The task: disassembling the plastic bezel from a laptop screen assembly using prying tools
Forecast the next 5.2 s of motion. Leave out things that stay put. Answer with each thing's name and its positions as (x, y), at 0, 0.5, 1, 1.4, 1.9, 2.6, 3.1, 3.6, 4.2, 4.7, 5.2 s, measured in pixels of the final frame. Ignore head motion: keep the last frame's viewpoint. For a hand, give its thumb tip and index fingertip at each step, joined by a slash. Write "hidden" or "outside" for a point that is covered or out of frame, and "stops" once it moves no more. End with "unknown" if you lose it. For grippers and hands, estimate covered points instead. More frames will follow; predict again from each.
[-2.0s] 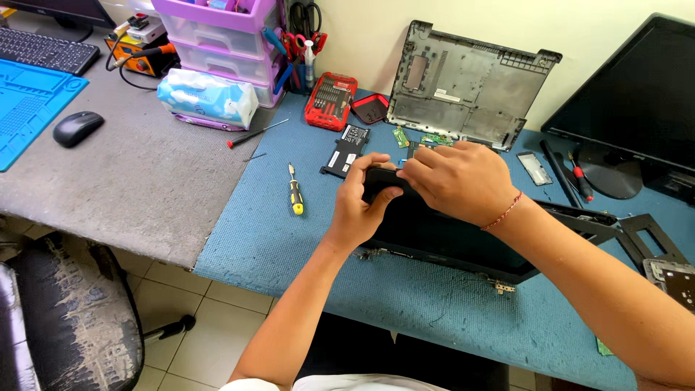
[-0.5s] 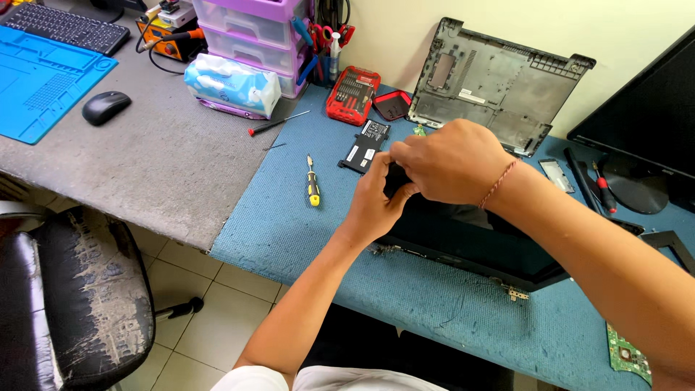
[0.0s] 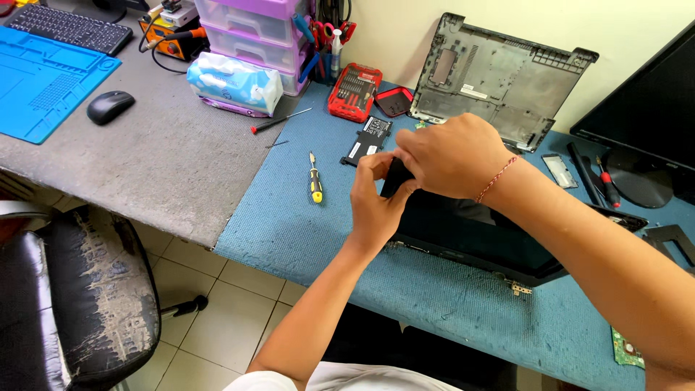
laptop screen assembly: (491, 232) (493, 211) (547, 167) (576, 181) (578, 173) (558, 168) (552, 166) (555, 164) (570, 162) stops
black plastic screen bezel: (493, 230) (496, 211) (547, 167) (576, 181) (578, 173) (558, 168) (552, 166) (555, 164) (570, 162) stops
flat metal pry tool with yellow band: hidden (523, 155) (669, 186) outside outside outside (674, 183) (677, 179) (672, 161) (672, 156) (657, 157)
left hand: (418, 179)/(390, 155) (401, 184)/(398, 165) (586, 115)/(602, 95) (607, 145)/(633, 132) (612, 137)/(636, 122) (590, 157)/(611, 154) (576, 164)/(601, 155) (584, 162)/(600, 152) (599, 149)/(609, 141) (596, 144)/(613, 133) (597, 147)/(614, 136)
right hand: (408, 155)/(419, 157) (502, 178)/(510, 155) (614, 175)/(640, 154) outside outside outside (684, 182)/(681, 185) outside/(688, 182) (690, 166)/(684, 165) outside/(681, 154) (684, 154)/(666, 155)

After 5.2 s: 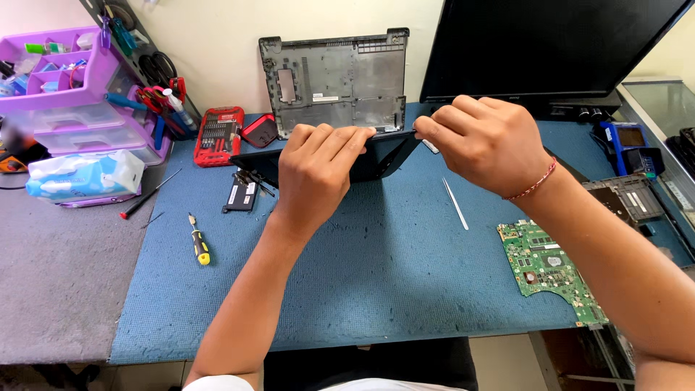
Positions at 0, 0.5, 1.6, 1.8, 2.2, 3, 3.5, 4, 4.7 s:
laptop screen assembly: (345, 163) (342, 163) (329, 163) (332, 162) (333, 162) (333, 161) (335, 163) (331, 163) (311, 163)
black plastic screen bezel: (345, 163) (342, 163) (329, 163) (332, 162) (335, 162) (336, 161) (340, 163) (337, 163) (317, 163)
flat metal pry tool with yellow band: (417, 133) (420, 132) hidden hidden (387, 133) (383, 133) (379, 135) hidden hidden
left hand: (365, 142)/(371, 129) (364, 142)/(374, 127) (365, 138)/(368, 126) (363, 137)/(368, 126) (363, 135)/(368, 124) (363, 138)/(370, 127) (363, 138)/(368, 127) (336, 147)/(320, 124) (274, 141)/(270, 131)
right hand: (432, 123)/(424, 128) (422, 125)/(431, 130) (410, 125)/(408, 136) (408, 125)/(410, 138) (398, 122)/(400, 133) (393, 129)/(395, 139) (386, 128)/(397, 138) (389, 127)/(387, 132) (335, 123)/(327, 129)

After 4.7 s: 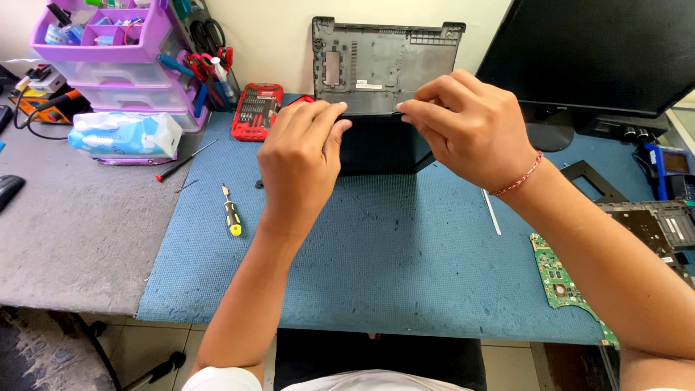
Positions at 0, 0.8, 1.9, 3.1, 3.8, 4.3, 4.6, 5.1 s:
left hand: (343, 116)/(342, 106) (339, 114)/(343, 99) (333, 116)/(347, 111) (329, 123)/(315, 88) (325, 122)/(324, 93) (333, 123)/(314, 86) (330, 122)/(315, 85) (323, 121)/(314, 87)
right hand: (410, 105)/(400, 110) (398, 105)/(408, 109) (383, 102)/(393, 115) (367, 116)/(352, 117) (336, 114)/(336, 112) (330, 112)/(336, 118) (320, 111)/(329, 120) (324, 104)/(331, 120)

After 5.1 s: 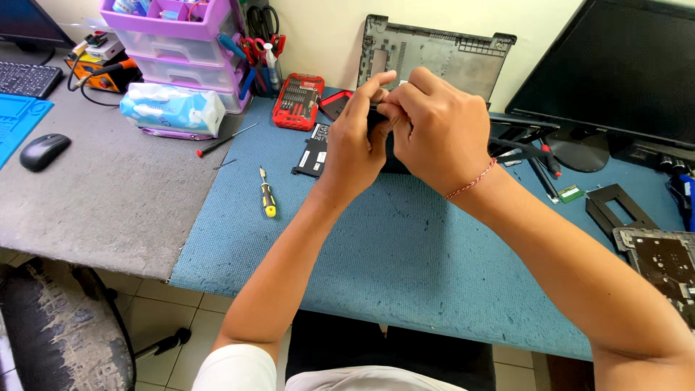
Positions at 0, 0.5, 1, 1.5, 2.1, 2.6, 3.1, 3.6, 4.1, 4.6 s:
laptop screen assembly: (443, 143) (440, 139) (430, 131) (441, 116) (466, 106) (446, 198) (435, 219) (439, 219) (431, 221) (431, 221)
black plastic screen bezel: (447, 146) (442, 141) (434, 130) (446, 117) (472, 107) (450, 196) (443, 209) (447, 205) (441, 208) (433, 211)
flat metal pry tool with yellow band: hidden hidden hidden (430, 69) (524, 155) (487, 152) (459, 160) (468, 162) (460, 165) (393, 213)
left hand: (388, 112)/(388, 78) (384, 119)/(373, 105) (384, 133)/(348, 85) (365, 123)/(377, 120) (379, 113)/(390, 109) (398, 229)/(394, 214) (397, 253)/(387, 238) (340, 204)/(336, 189) (346, 205)/(347, 208) (350, 211)/(349, 209)
right hand: (395, 94)/(398, 111) (388, 97)/(394, 97) (386, 98)/(398, 90) (420, 68)/(432, 54) (500, 137)/(516, 133) (478, 155)/(479, 142) (457, 166)/(455, 153) (451, 163)/(460, 151) (446, 167)/(457, 152) (394, 215)/(389, 209)

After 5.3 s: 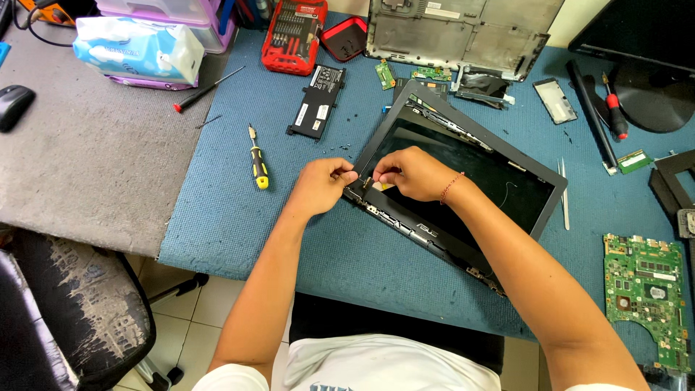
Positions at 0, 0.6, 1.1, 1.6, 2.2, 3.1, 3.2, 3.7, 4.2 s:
black plastic screen bezel: (454, 182) (453, 182) (456, 181) (458, 181) (480, 172) (489, 159) (496, 148) (538, 90) (483, 0)
flat metal pry tool with yellow band: (383, 184) (394, 194) (395, 197) (394, 196) (642, 224) (580, 251) (580, 243) (629, 202) (620, 124)
left hand: (352, 177)/(354, 174) (352, 178)/(354, 176) (353, 178)/(354, 176) (352, 176)/(355, 176) (356, 167)/(359, 169) (366, 163)/(371, 160) (366, 157)/(372, 153) (390, 116)/(393, 103) (337, 73)/(331, 60)
right hand: (380, 180)/(378, 180) (385, 194)/(385, 193) (391, 193)/(399, 188) (388, 190)/(402, 196) (589, 196)/(623, 204) (563, 237)/(566, 238) (570, 226)/(574, 228) (601, 182)/(611, 176) (576, 106)/(593, 97)

